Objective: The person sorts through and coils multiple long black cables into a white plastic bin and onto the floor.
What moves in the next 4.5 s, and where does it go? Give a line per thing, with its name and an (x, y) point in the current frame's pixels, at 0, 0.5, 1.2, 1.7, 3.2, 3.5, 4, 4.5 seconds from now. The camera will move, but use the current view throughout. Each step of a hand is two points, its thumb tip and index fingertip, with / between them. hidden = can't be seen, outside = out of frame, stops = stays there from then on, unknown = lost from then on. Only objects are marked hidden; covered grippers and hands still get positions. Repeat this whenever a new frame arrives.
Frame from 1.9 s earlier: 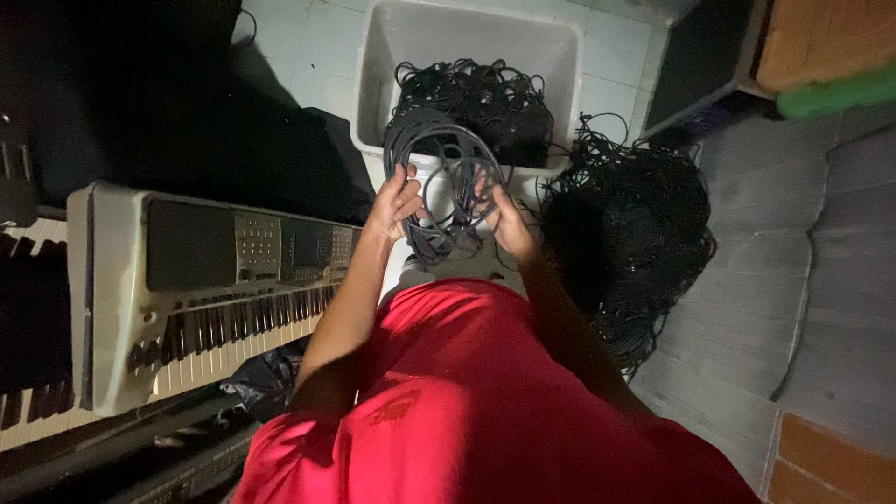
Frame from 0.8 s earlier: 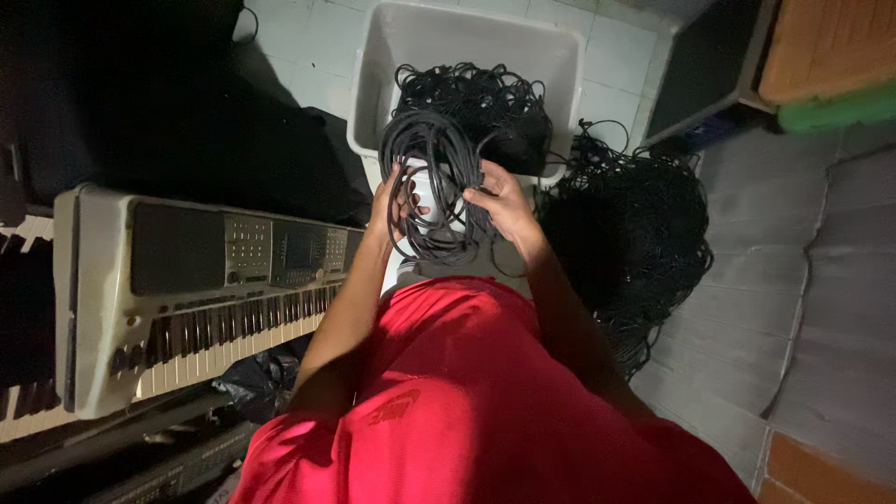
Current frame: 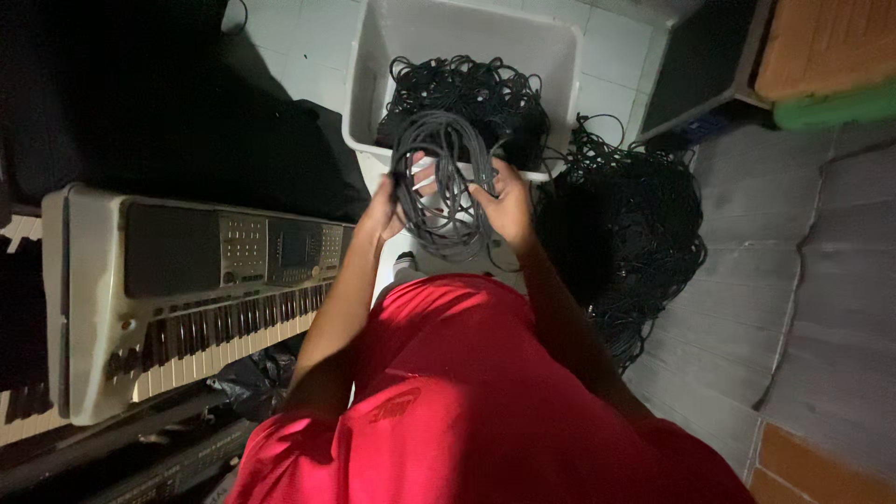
thick coil of dark cable: (442, 182) (445, 185) (454, 180) (455, 201) (462, 197) stops
left hand: (380, 171)/(419, 155) (447, 190)/(433, 157) (457, 203)/(446, 171) (438, 206)/(436, 185) (436, 198)/(438, 189) (442, 202)/(455, 199) (449, 196)/(448, 174) (449, 195)/(454, 179)
right hand: (471, 187)/(481, 160) (466, 197)/(472, 167) (462, 200)/(472, 167) (470, 210)/(470, 204) (488, 210)/(488, 216) (490, 210)/(477, 209) (488, 212)/(492, 221) (495, 212)/(500, 219)

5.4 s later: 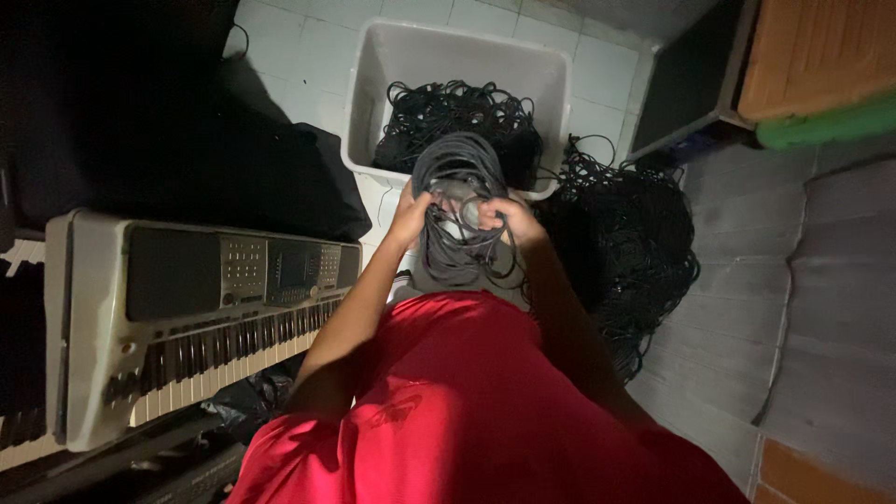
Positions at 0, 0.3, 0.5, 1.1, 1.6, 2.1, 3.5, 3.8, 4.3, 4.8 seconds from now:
thick coil of dark cable: (459, 204) (455, 201) (449, 201) (448, 195) (439, 206) (425, 200) (420, 188) (413, 179) (425, 149) (444, 81)
left hand: (432, 194)/(434, 172) (426, 185)/(429, 172) (425, 182)/(427, 172) (436, 166)/(431, 155) (419, 204)/(420, 187) (399, 194)/(406, 191) (395, 201)/(394, 202) (385, 189)/(393, 178) (396, 156)/(400, 155) (416, 91)/(420, 91)
right hand: (488, 206)/(494, 214) (467, 201)/(471, 198) (453, 226)/(454, 192) (447, 220)/(447, 195) (467, 199)/(459, 192) (448, 197)/(441, 189) (443, 200)/(451, 195) (435, 181)/(431, 182) (459, 138)/(447, 140) (472, 82)/(466, 78)

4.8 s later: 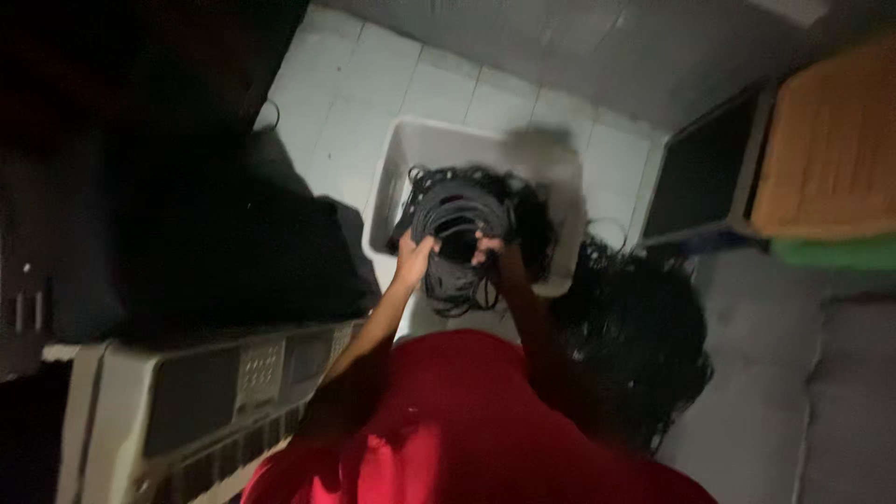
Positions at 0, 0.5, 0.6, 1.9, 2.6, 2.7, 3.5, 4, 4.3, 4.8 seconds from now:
thick coil of dark cable: (459, 235) (463, 198) (458, 185) (443, 188) (440, 192) (438, 193) (437, 151) hidden hidden hidden
left hand: (431, 240)/(435, 240) (437, 200)/(440, 207) (436, 182)/(439, 190) (429, 193)/(422, 195) (443, 217)/(422, 201) (444, 216)/(421, 199) (450, 188)/(442, 175) (463, 162)/(463, 145) (481, 168)/(484, 150) (531, 234)/(544, 208)
right hand: (485, 242)/(480, 235) (489, 192)/(479, 190) (479, 189)/(476, 194) (452, 189)/(468, 181) (454, 202)/(453, 185) (453, 205)/(453, 188) (461, 185)/(466, 166) (484, 155)/(503, 128) (512, 165)/(537, 139) (553, 248)/(588, 224)

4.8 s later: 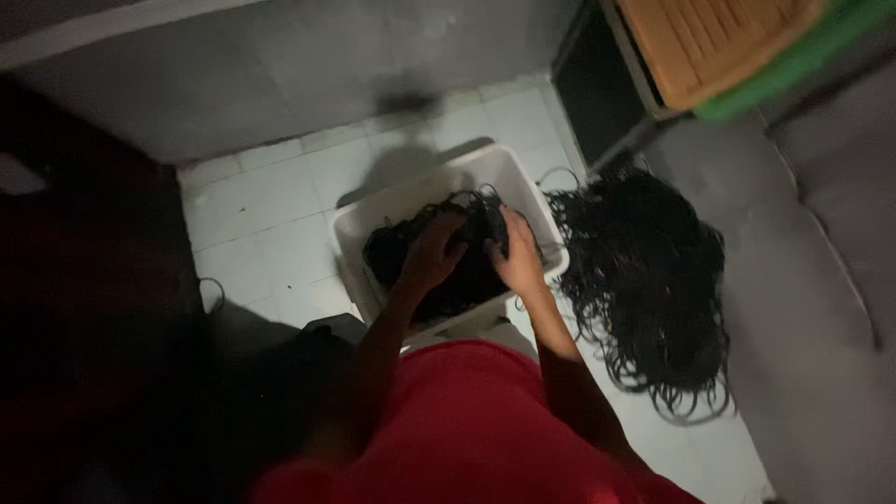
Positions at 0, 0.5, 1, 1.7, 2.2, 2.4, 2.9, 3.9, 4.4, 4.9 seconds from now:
thin loose black cable: hidden hidden hidden hidden hidden hidden hidden hidden (694, 325) (740, 354)
left hand: (466, 245)/(461, 218) (562, 314)/(573, 291) (649, 421)/(665, 398) (679, 467)/(697, 451) (740, 481)/(764, 468) (755, 476)/(779, 463) (765, 438)/(779, 418) (714, 314)/(710, 300) (701, 320)/(698, 304) (728, 352)/(731, 339)
right hand: (492, 244)/(505, 206) (584, 328)/(612, 302) (644, 431)/(675, 417) (679, 484)/(705, 476) outside/(778, 503) (756, 501)/(784, 496) (787, 461)/(805, 448) (711, 321)/(719, 307) (693, 320)/(692, 325) (758, 372)/(745, 374)

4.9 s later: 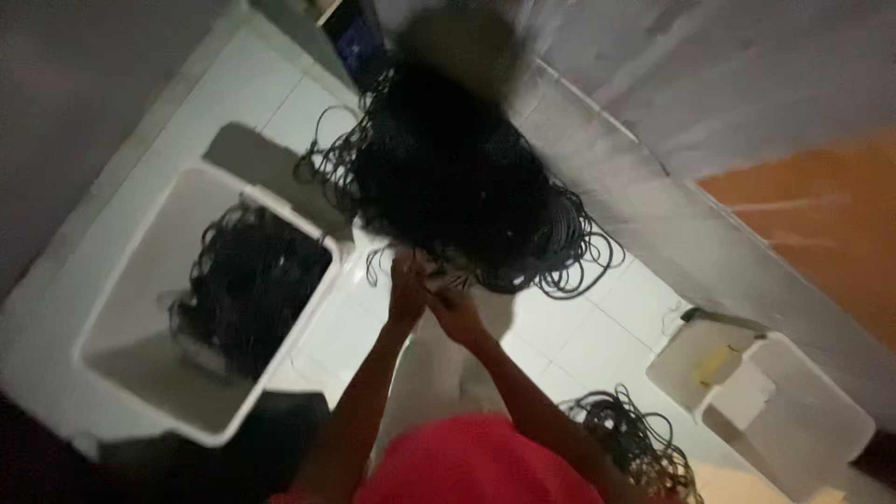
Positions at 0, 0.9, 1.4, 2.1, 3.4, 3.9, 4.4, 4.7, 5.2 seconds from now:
thin loose black cable: (424, 277) (388, 326) (373, 346) (376, 336) (365, 351) (370, 351) (350, 377) (327, 351) (347, 364)
left hand: (425, 275)/(420, 261) (344, 324)/(357, 331) (334, 321)/(358, 345) (393, 354)/(401, 343) (374, 331)/(383, 326) (371, 392)/(371, 386) (332, 359)/(329, 354) (314, 337)/(328, 322) (349, 425)/(344, 402)
right hand: (428, 297)/(431, 299) (422, 335)/(424, 327) (383, 371)/(377, 335) (372, 295)/(344, 312) (334, 374)/(329, 366) (363, 326)/(355, 321) (355, 381)/(367, 409) (296, 366)/(287, 381) (329, 345)/(327, 344)

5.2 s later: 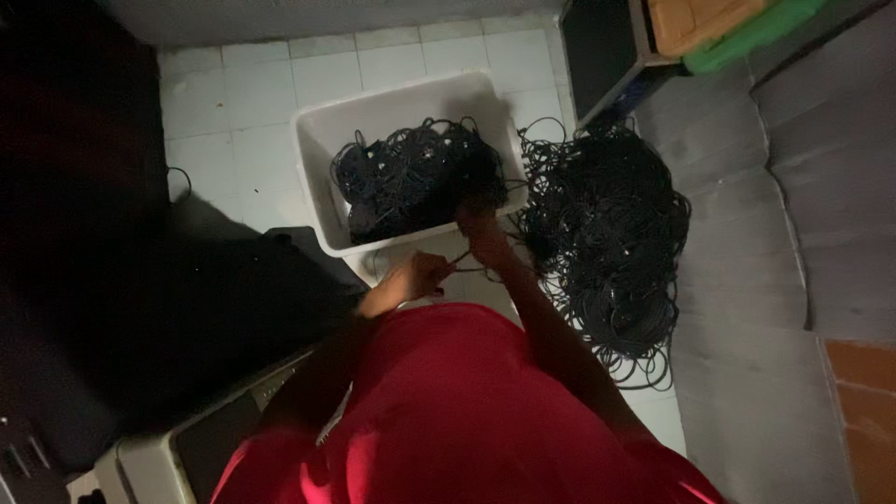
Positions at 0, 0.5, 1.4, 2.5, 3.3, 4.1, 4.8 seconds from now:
thin loose black cable: (469, 249) (453, 255) (449, 192) (453, 198) (448, 230) (462, 171) (451, 242)
left hand: (435, 289)/(444, 272) (448, 224)/(436, 229) (428, 236)/(428, 257) (432, 223)/(440, 248) (427, 203)/(415, 205) (428, 241)/(422, 260) (427, 205)/(419, 208)
right hand: (469, 227)/(466, 225) (447, 248)/(451, 275) (443, 175)/(438, 182) (446, 182)/(439, 188) (442, 227)/(447, 250) (444, 165)/(438, 163) (441, 245)/(446, 267)

